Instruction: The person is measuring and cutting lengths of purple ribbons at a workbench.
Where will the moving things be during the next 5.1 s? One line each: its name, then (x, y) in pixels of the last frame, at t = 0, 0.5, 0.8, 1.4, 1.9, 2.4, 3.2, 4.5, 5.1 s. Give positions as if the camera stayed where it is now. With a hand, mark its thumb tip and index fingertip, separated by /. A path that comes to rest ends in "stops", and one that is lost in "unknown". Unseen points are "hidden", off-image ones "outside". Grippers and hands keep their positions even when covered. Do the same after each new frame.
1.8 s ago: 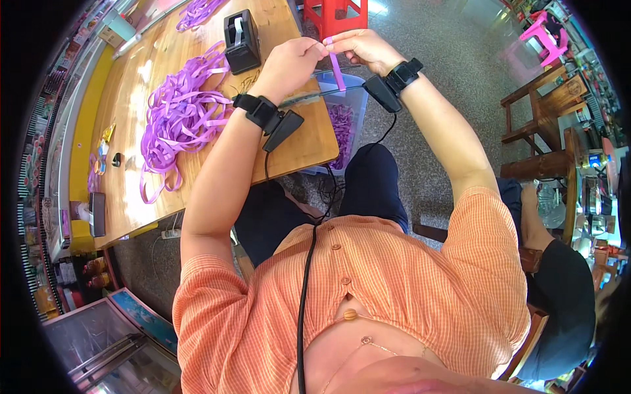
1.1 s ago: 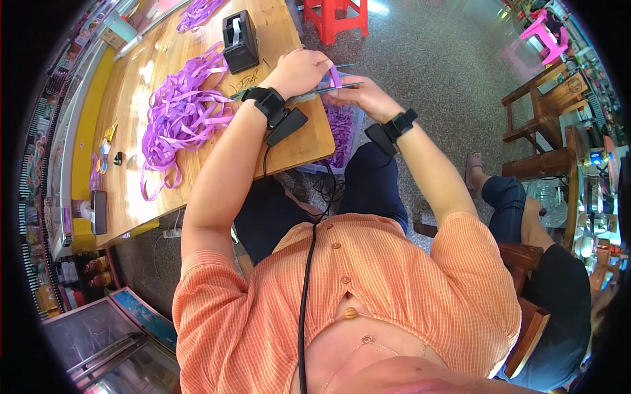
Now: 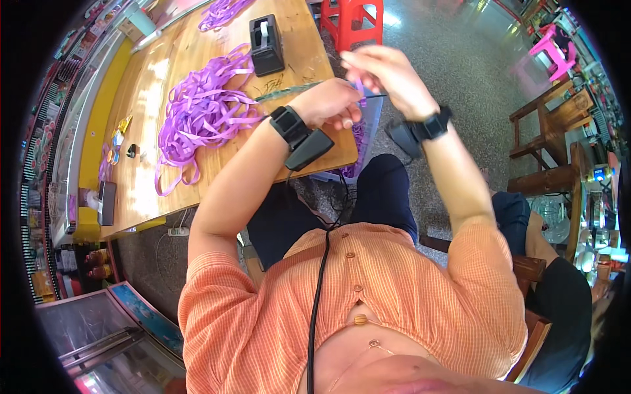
piece of clear tape: hidden (264, 33) (260, 30) (293, 48) (357, 85) (357, 87) hidden hidden hidden
right hand: (345, 60)/(344, 71) (260, 38)/(270, 44) (260, 27)/(266, 32) (293, 49)/(299, 55) (359, 84)/(364, 81) (359, 86)/(367, 79) (379, 77)/(359, 71) (374, 74)/(348, 86) (379, 75)/(363, 94)

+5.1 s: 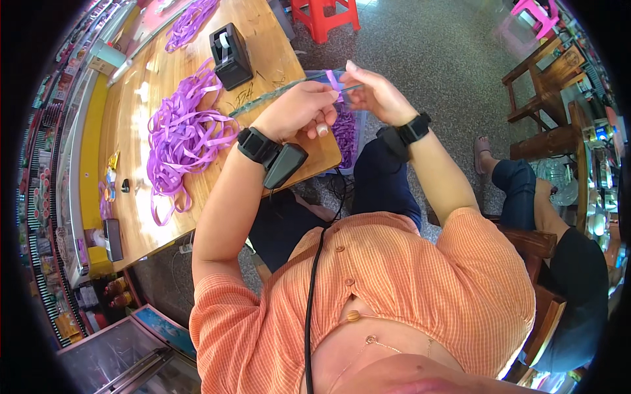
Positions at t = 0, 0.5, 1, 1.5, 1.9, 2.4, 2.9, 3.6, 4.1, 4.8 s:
purple ribbon: hidden hidden hidden hidden hidden hidden hidden (161, 68) (270, 39) (405, 22)
left hand: (336, 94)/(338, 105) (340, 94)/(340, 104) (335, 94)/(338, 105) (325, 77)/(330, 86) (290, 189)/(335, 202) outside (314, 374)/(323, 361) (305, 368)/(313, 354) (307, 286)/(313, 265) (374, 44)/(388, 53)
right hand: (355, 62)/(342, 85) (337, 76)/(341, 76) (335, 82)/(330, 90) (353, 69)/(341, 76) (342, 99)/(346, 92) (242, 102)/(237, 86) (218, 93)/(220, 80) (139, 2)/(146, 3) outside (437, 18)/(436, 12)

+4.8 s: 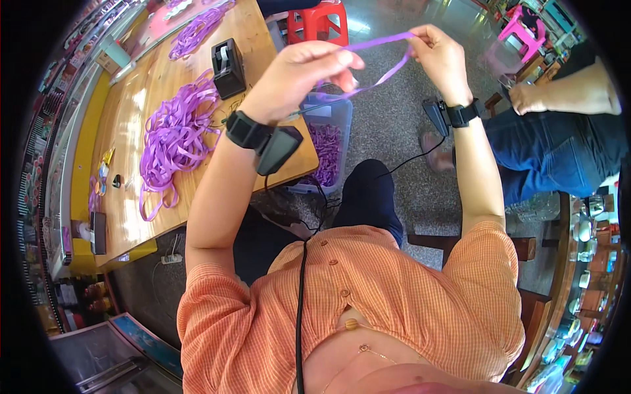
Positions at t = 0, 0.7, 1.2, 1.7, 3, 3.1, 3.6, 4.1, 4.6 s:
purple ribbon: (380, 43) (329, 92) (334, 87) (317, 97) (330, 159) (320, 123) (321, 136) (323, 146) (324, 141)
left hand: (348, 59)/(361, 68) (337, 77)/(346, 88) (324, 85)/(323, 86) (313, 89)/(320, 86) (341, 129)/(344, 117) (351, 178)/(354, 169) (337, 192)/(335, 188) (336, 212)/(331, 210) (336, 189)/(335, 183)
right hand: (411, 40)/(411, 35) (344, 80)/(335, 72) (339, 84)/(329, 79) (317, 101)/(307, 96) (334, 188)/(330, 193) (335, 191)/(332, 197) (332, 203)/(329, 209) (335, 190)/(334, 194) (337, 210)/(338, 215)

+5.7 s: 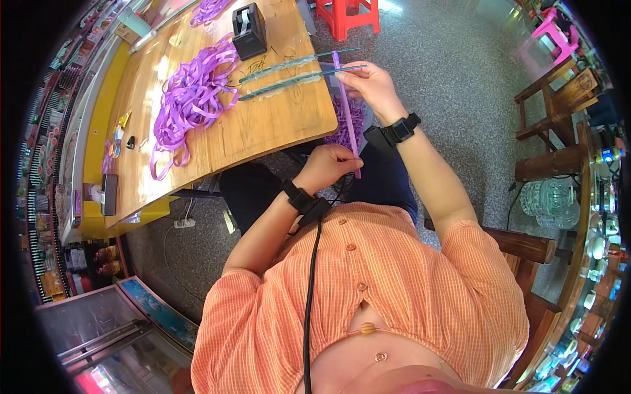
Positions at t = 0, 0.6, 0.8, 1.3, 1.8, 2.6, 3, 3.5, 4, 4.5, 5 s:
purple ribbon: (347, 110) (348, 111) (350, 115) (355, 117) (329, 29) (341, 69) stops
left hand: (360, 165)/(356, 165) (363, 168)/(359, 169) (365, 177)/(362, 176) (374, 213)/(377, 200) outside (339, 51)/(332, 53) stops
right hand: (338, 77)/(340, 76) (335, 73)/(331, 71) (335, 79)/(332, 82) (362, 100)/(352, 91) (327, 15)/(324, 15) (348, 84)/(346, 88) (333, 94)/(338, 82) (328, 99)/(335, 89) (344, 102)/(351, 94) (331, 107)/(333, 98) (329, 92)/(335, 86)

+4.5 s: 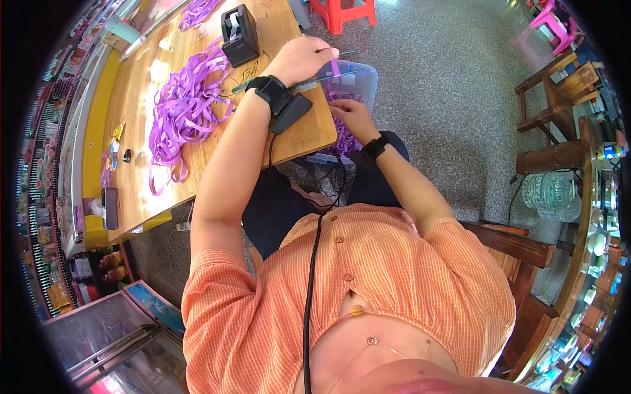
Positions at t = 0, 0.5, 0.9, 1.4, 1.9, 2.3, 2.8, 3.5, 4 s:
purple ribbon: (335, 73) (336, 73) (339, 95) (345, 99) (333, 46) (331, 53) (337, 67) stops
left hand: (336, 54)/(326, 55) (335, 53)/(326, 54) (335, 53)/(326, 54) (335, 53)/(328, 54) (312, 32)/(317, 35) (317, 30)/(317, 35) (330, 52)/(325, 54) (328, 50)/(323, 53) (326, 51)/(321, 59)
right hand: (329, 109)/(331, 100) (326, 94)/(332, 87) (341, 139)/(339, 139) (353, 153)/(343, 148) (325, 22)/(320, 16) (321, 36)/(318, 31) (339, 54)/(336, 54) (334, 84)/(329, 89) (337, 84)/(331, 92)

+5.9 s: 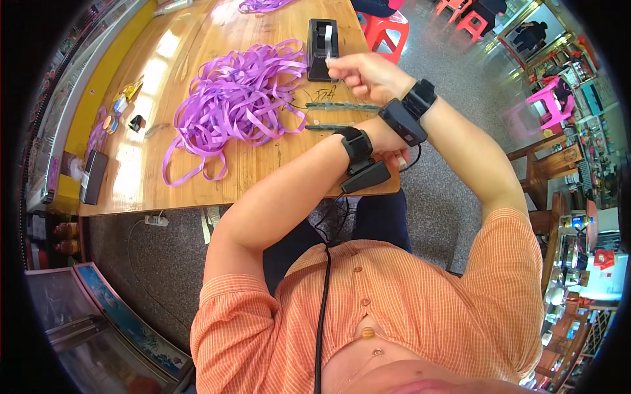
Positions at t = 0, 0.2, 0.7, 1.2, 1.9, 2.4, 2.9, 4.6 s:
piece of clear tape: (328, 55) (326, 65) (396, 83) (404, 116) (401, 117) hidden hidden hidden
left hand: (415, 137)/(412, 149) (410, 139)/(410, 147) (409, 136)/(400, 154) (409, 136)/(402, 149) stops
right hand: (330, 59)/(334, 65) (327, 69)/(331, 78) (399, 82)/(395, 85) (409, 118)/(410, 115) (409, 118)/(418, 112) (406, 120)/(396, 123) (427, 109)/(413, 105) (411, 106)/(393, 121)

